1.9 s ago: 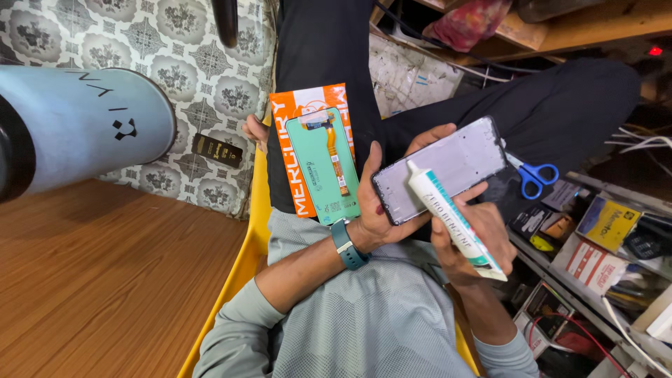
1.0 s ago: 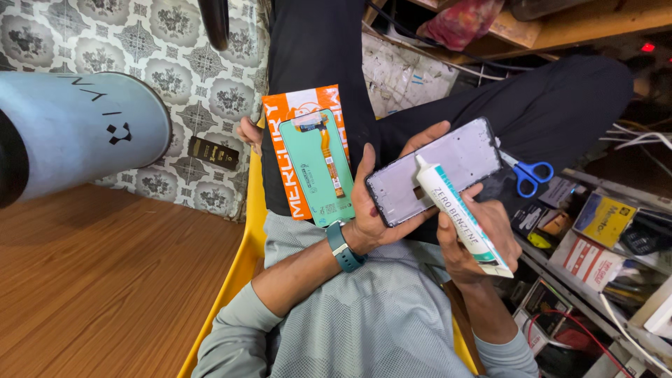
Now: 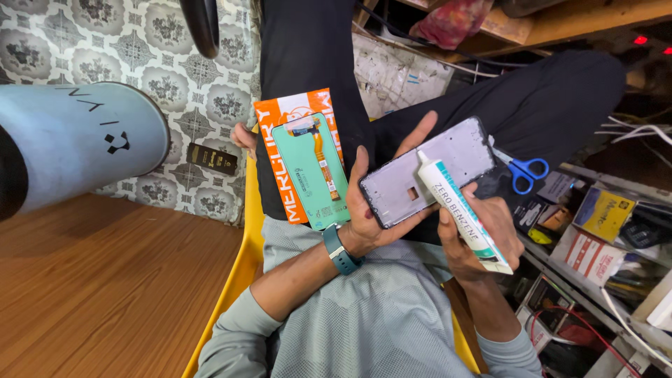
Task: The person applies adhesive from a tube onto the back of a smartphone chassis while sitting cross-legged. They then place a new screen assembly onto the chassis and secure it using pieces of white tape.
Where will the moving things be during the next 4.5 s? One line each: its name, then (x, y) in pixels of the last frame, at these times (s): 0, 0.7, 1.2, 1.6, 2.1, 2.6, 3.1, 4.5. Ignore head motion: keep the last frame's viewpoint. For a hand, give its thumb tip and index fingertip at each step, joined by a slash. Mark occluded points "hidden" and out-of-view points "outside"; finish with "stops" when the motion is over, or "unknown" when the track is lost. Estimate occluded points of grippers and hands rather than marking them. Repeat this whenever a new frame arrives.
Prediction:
grey smartphone chassis: (426, 172) (437, 184) (440, 191) (440, 195) (441, 209) (436, 213) (431, 220) (429, 230)
white and teal adhesive tube: (462, 213) (479, 216) (481, 225) (478, 228) (489, 234) (480, 237) (484, 237) (488, 240)
left hand: (353, 145)/(435, 122) (368, 156)/(446, 138) (371, 165)/(449, 146) (372, 170)/(450, 151) (377, 184)/(449, 165) (373, 189)/(444, 170) (374, 198)/(442, 177) (375, 208)/(440, 189)
right hand: (445, 206)/(464, 195) (463, 209)/(483, 198) (466, 218)/(485, 207) (463, 221)/(481, 210) (476, 227)/(495, 218) (466, 231)/(484, 222) (470, 232)/(489, 222) (475, 233)/(496, 226)

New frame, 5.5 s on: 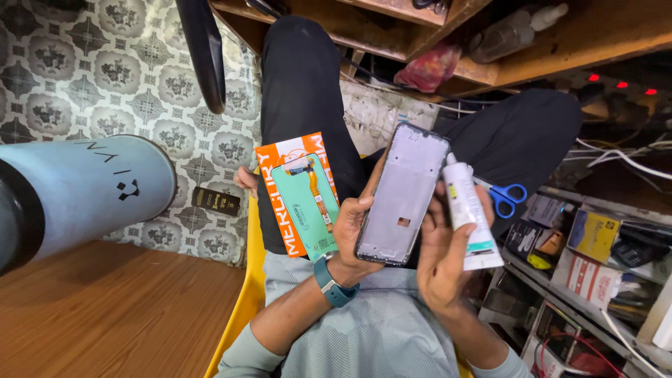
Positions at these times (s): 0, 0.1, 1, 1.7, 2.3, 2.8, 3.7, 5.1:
grey smartphone chassis: (402, 194) (404, 194) (412, 184) (418, 196) (427, 186) (429, 184) (422, 188) (418, 186)
white and teal adhesive tube: (469, 214) (486, 206) (506, 212) (574, 250) (466, 237) (459, 231) (448, 231) (439, 230)
left hand: (365, 198)/(399, 145) (367, 190)/(400, 145) (336, 175)/(378, 138) (348, 181)/(392, 147) (342, 189)/(403, 148) (346, 192)/(407, 152) (337, 192)/(397, 152) (328, 197)/(391, 152)
right hand: (472, 228)/(481, 186) (483, 217)/(497, 175) (499, 218)/(518, 185) (551, 245)/(593, 231) (440, 233)/(451, 196) (432, 222)/(448, 192) (424, 223)/(444, 199) (414, 219)/(433, 197)

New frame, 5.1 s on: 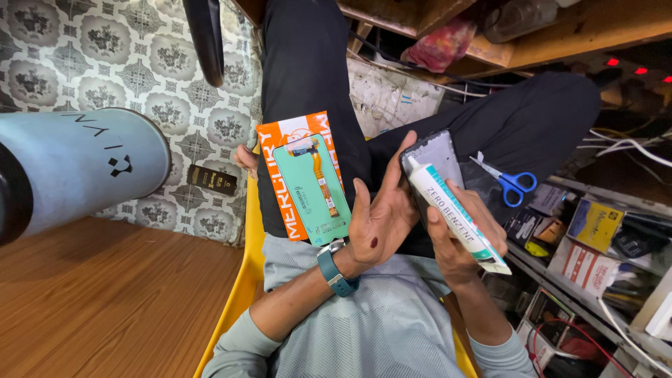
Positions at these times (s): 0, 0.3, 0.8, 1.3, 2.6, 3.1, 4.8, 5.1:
grey smartphone chassis: (439, 171) (439, 169) (440, 170) (440, 191) (441, 200) (448, 216) (465, 190) (461, 188)
white and teal adhesive tube: (456, 215) (454, 213) (459, 212) (516, 227) (514, 228) (626, 253) hidden hidden
left hand: (348, 180)/(411, 136) (348, 180)/(412, 134) (351, 181)/(414, 135) (345, 172)/(415, 134) (351, 159)/(426, 139) (352, 155)/(440, 148) (357, 140)/(447, 116) (354, 138)/(444, 116)
right hand: (431, 204)/(450, 183) (431, 201)/(451, 181) (436, 198)/(454, 180) (499, 217)/(516, 186) (500, 231)/(520, 190) (646, 265)/outside outside outside

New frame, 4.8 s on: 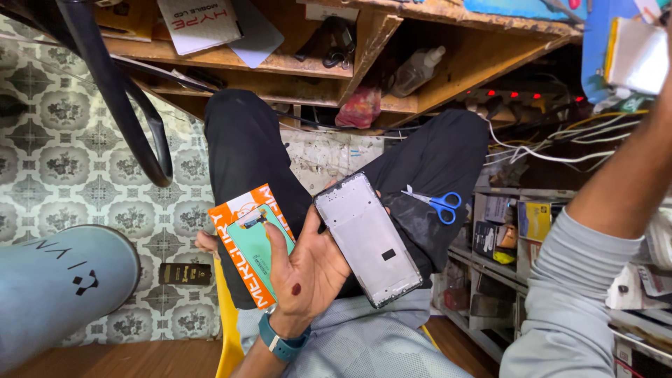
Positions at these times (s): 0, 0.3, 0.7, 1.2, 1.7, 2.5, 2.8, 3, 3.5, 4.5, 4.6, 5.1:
grey smartphone chassis: (369, 239) (365, 238) (340, 212) (184, 135) (190, 120) (242, 150) (324, 178) (353, 183) (306, 157) (334, 139) (338, 142) (353, 146)
green-backed replacement screen assembly: (262, 244) (262, 244) (262, 244) (262, 244) (292, 219) (420, 196) (418, 222) (425, 240) (465, 188) (404, 168) (401, 165) (400, 158)
left hand: (259, 222)/(340, 180) (257, 221)/(338, 180) (229, 202)/(304, 151) outside/(112, 79) (37, 168)/(124, 76) (170, 154)/(204, 101) (262, 163)/(326, 126) (293, 169)/(355, 132) (256, 153)/(265, 100) (323, 172)/(313, 108) (330, 175)/(320, 115) (357, 199)/(340, 137)
right hand: (637, 18)/(670, 2) (633, 27)/(660, 13) unknown

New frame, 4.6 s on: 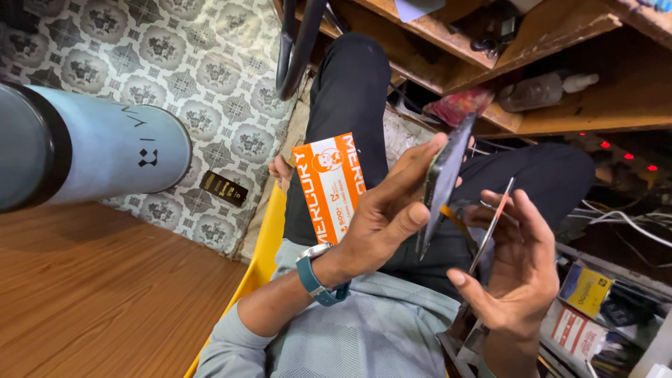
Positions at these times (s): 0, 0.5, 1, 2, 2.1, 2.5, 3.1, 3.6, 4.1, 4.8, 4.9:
grey smartphone chassis: (445, 185) (457, 195) (443, 208) (456, 215) (456, 215) (460, 215) (453, 213) (450, 211) (450, 213) (438, 205) (423, 208)
green-backed replacement screen assembly: (490, 230) (503, 233) (483, 237) (462, 231) (463, 232) (463, 232) (442, 225) (443, 225) (441, 228) (412, 230) (392, 232)
left hand: (425, 214)/(437, 149) (437, 246)/(447, 179) (426, 244)/(440, 178) (437, 263)/(456, 198) (440, 264)/(457, 199) (440, 263)/(458, 201) (442, 254)/(455, 190) (443, 253)/(453, 186) (444, 258)/(453, 183) (434, 245)/(439, 168) (421, 224)/(427, 150)
right hand: (449, 272)/(521, 194) (458, 270)/(535, 206) (431, 270)/(500, 199) (423, 270)/(487, 200) (423, 273)/(490, 201) (424, 270)/(489, 200) (421, 264)/(476, 191) (420, 259)/(471, 187) (421, 260)/(470, 187) (410, 255)/(461, 179) (405, 257)/(453, 183)

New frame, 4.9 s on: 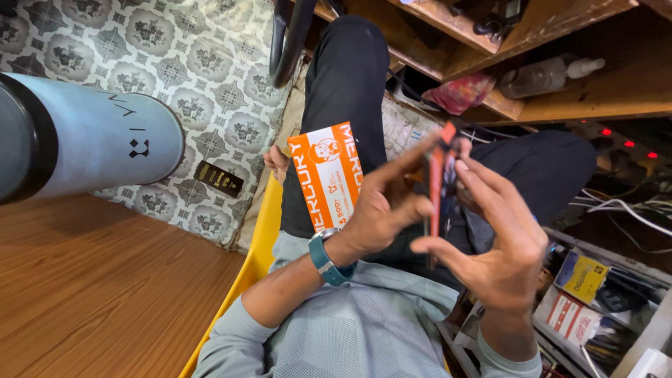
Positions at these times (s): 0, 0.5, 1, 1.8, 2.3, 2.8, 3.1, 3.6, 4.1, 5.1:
grey smartphone chassis: (433, 191) (394, 148) (396, 150) (411, 154) (414, 156) (416, 157) hidden hidden hidden (445, 178)
green-backed replacement screen assembly: (442, 189) (398, 144) (401, 148) (415, 152) (419, 153) (420, 155) (420, 162) (427, 183) (430, 185) (455, 151)
left hand: (431, 207)/(436, 134) (357, 120)/(389, 96) (356, 121)/(389, 96) (372, 122)/(406, 101) (368, 126)/(408, 114) (373, 124)/(417, 105) (384, 131)/(427, 97) (392, 157)/(431, 137) (396, 162)/(430, 149) (435, 168)/(424, 118)
right hand: (413, 240)/(463, 166) (422, 193)/(431, 179) (420, 188)/(425, 175) (425, 198)/(434, 177) (440, 194)/(461, 177) (434, 203)/(442, 184) (433, 220)/(455, 176) (458, 168)/(490, 140) (459, 147)/(462, 140) (461, 181)/(459, 155)

